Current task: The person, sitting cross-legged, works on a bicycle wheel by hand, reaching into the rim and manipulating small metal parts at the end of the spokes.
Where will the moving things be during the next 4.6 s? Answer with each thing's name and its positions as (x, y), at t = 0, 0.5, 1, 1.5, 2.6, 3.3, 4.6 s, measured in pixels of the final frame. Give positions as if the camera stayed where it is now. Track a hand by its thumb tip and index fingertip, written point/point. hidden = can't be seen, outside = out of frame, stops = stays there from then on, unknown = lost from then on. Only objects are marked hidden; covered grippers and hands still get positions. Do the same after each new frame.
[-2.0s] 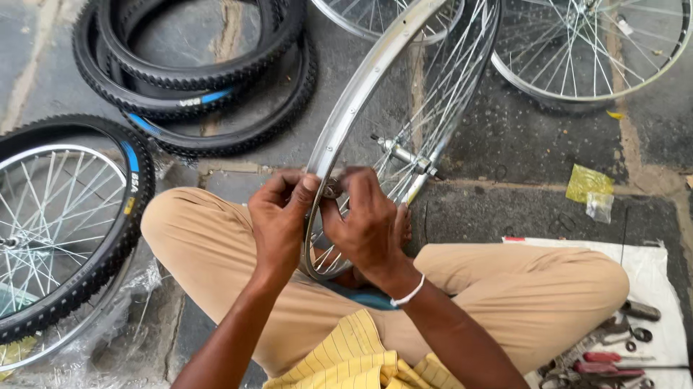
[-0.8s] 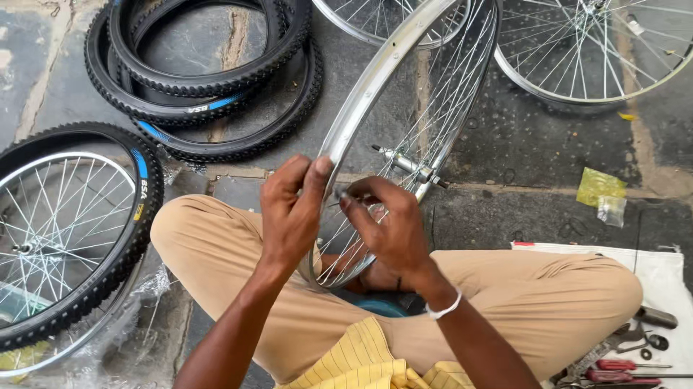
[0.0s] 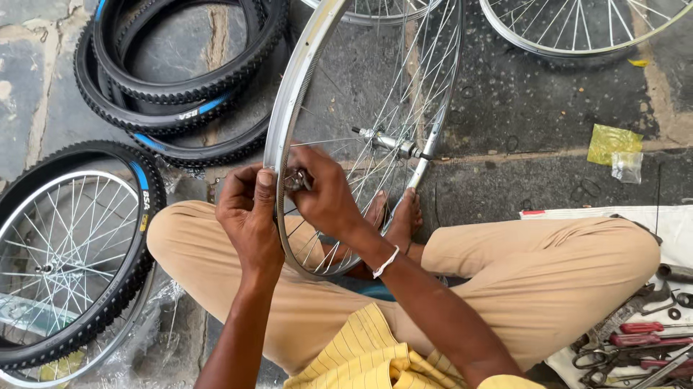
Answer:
small round metal spoke wrench: (297, 179) (292, 184) (310, 185) (307, 175) (341, 153) (313, 178) (314, 170)
left hand: (266, 175)/(271, 175) (266, 176)/(275, 185) (283, 186)/(287, 169) (283, 179)/(295, 175) (283, 129)/(293, 165) (286, 175)/(295, 183) (286, 163)/(302, 157)
right hand: (286, 189)/(281, 148) (306, 194)/(308, 180) (300, 187)/(306, 161) (299, 198)/(308, 184) (330, 167)/(341, 145) (318, 193)/(313, 172) (307, 184)/(317, 158)

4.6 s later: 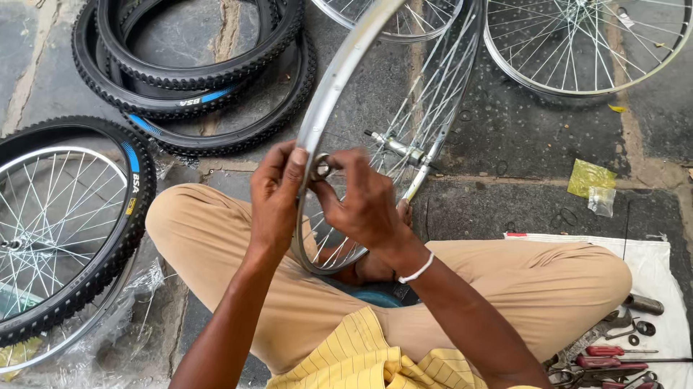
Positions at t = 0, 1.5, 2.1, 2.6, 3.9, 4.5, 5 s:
small round metal spoke wrench: (322, 168) (330, 174) (312, 180) (322, 186) (353, 186) (312, 189) (313, 198)
left hand: (297, 156)/(310, 153) (318, 129)/(304, 167) (286, 183)/(286, 190) (300, 184)/(309, 182) (296, 158)/(294, 194) (288, 186)/(295, 201) (294, 191)/(296, 198)
right hand: (312, 180)/(327, 156) (320, 188)/(335, 171) (321, 212)/(313, 171) (316, 217)/(322, 191) (346, 195)/(359, 176) (307, 217)/(304, 176) (312, 203)/(317, 181)

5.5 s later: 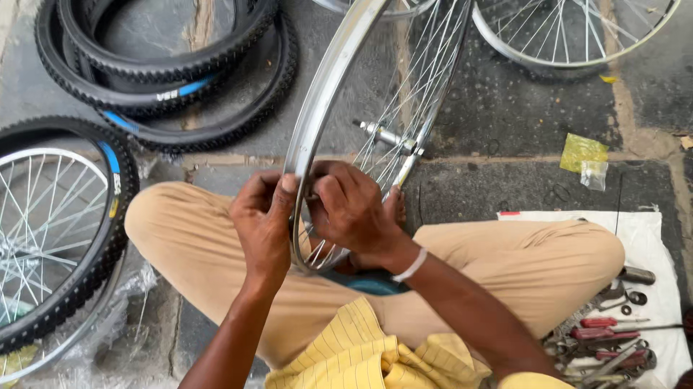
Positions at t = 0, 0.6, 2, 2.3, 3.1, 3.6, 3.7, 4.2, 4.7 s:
silver spoked bicycle wheel: (380, 119) (379, 119) (373, 124) (371, 123) (373, 125) (378, 123) (384, 116) (380, 124) (369, 132)
small round metal spoke wrench: (311, 190) (310, 185) (322, 178) (293, 176) (297, 178) (308, 168) (312, 170) (307, 163) (338, 164)
left hand: (288, 181)/(294, 183) (288, 179)/(295, 186) (273, 181)/(284, 200) (263, 177)/(271, 185) (272, 171)/(275, 167) (289, 174)/(301, 164) (289, 166)/(289, 162) (287, 170)/(301, 165) (285, 133)/(285, 173)
right hand: (311, 191)/(315, 178) (306, 191)/(315, 172) (320, 199)/(326, 178) (303, 195)/(296, 160) (289, 180)/(305, 163) (295, 182)/(310, 163) (303, 169)/(318, 152) (303, 184)/(316, 166) (325, 178)/(340, 157)

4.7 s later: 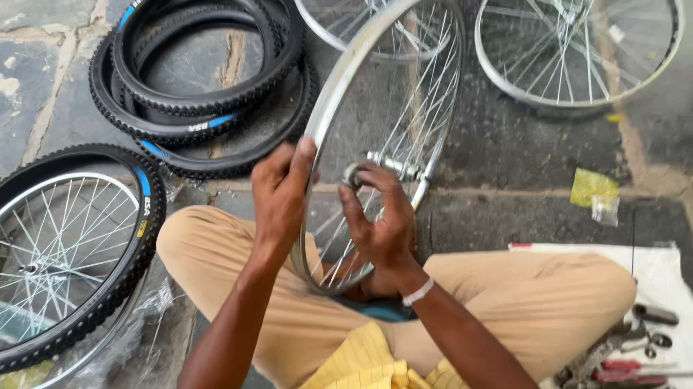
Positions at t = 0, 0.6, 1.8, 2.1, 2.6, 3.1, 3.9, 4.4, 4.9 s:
silver spoked bicycle wheel: (384, 146) (393, 135) (390, 139) (395, 135) (393, 136) (394, 128) (397, 127) (394, 131) (400, 134)
small round metal spoke wrench: (354, 175) (327, 187) (322, 194) (324, 193) (328, 190) (331, 184) (340, 185) (329, 183) (335, 185)
left hand: (306, 146)/(304, 182) (306, 183)/(315, 189) (299, 191)/(302, 191) (303, 191)/(301, 177) (308, 183)/(313, 185) (308, 182)/(314, 180) (305, 178)/(310, 195) (306, 177)/(320, 180) (316, 184)/(328, 187)
right hand: (342, 188)/(356, 169) (328, 206)/(321, 173) (320, 215)/(312, 176) (320, 185)/(328, 175) (328, 190)/(334, 175) (326, 205)/(317, 174) (345, 199)/(350, 166) (326, 204)/(336, 193) (332, 207)/(341, 189)

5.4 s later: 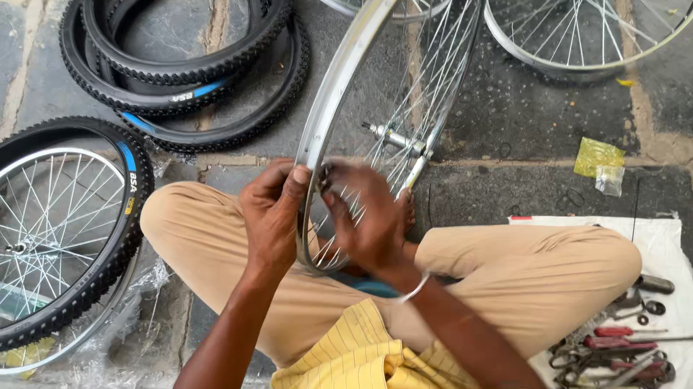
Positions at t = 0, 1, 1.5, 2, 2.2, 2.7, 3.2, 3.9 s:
small round metal spoke wrench: (326, 176) (321, 176) (329, 163) (307, 173) (310, 173) (324, 173) (321, 165) (357, 156)
left hand: (304, 170)/(314, 177) (301, 170)/(308, 181) (277, 125)/(295, 156) (283, 170)/(289, 176) (292, 169)/(301, 162) (302, 166)/(303, 152) (303, 161)/(308, 162) (306, 133)/(307, 170)
right hand: (327, 198)/(331, 171) (316, 191)/(321, 169) (327, 183)/(338, 165) (316, 192)/(306, 155) (310, 190)/(318, 171) (315, 167)/(331, 150) (314, 187)/(328, 170) (342, 169)/(356, 148)

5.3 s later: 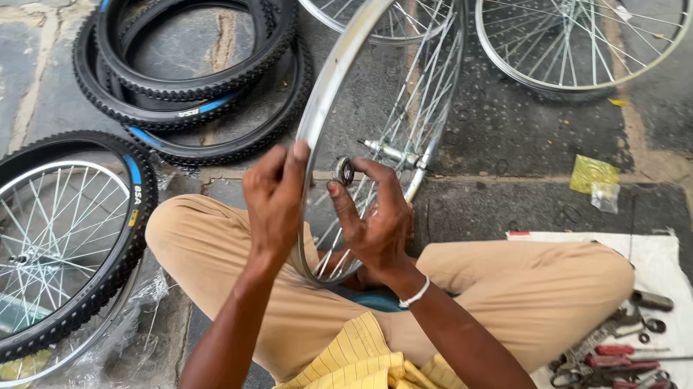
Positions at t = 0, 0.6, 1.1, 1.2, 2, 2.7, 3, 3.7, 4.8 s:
silver spoked bicycle wheel: (383, 133) (394, 130) (388, 136) (381, 139) (393, 129) (395, 127) (398, 129) (385, 130) (403, 135)
small round metal spoke wrench: (344, 171) (324, 188) (332, 186) (357, 179) (332, 188) (326, 186) (340, 182) (308, 186) (336, 187)
left hand: (298, 150)/(300, 185) (304, 189)/(307, 186) (262, 153)/(299, 169) (300, 140)/(294, 181) (307, 187)/(322, 183) (303, 182)/(307, 198) (307, 155)/(307, 185) (286, 184)/(290, 187) (317, 183)/(324, 176)
right hand: (332, 187)/(348, 165) (324, 205)/(327, 175) (333, 205)/(344, 189) (350, 192)/(362, 175) (333, 208)/(337, 187) (324, 203)/(321, 180) (342, 198)/(347, 182) (310, 211)/(303, 170) (329, 185)/(341, 178)

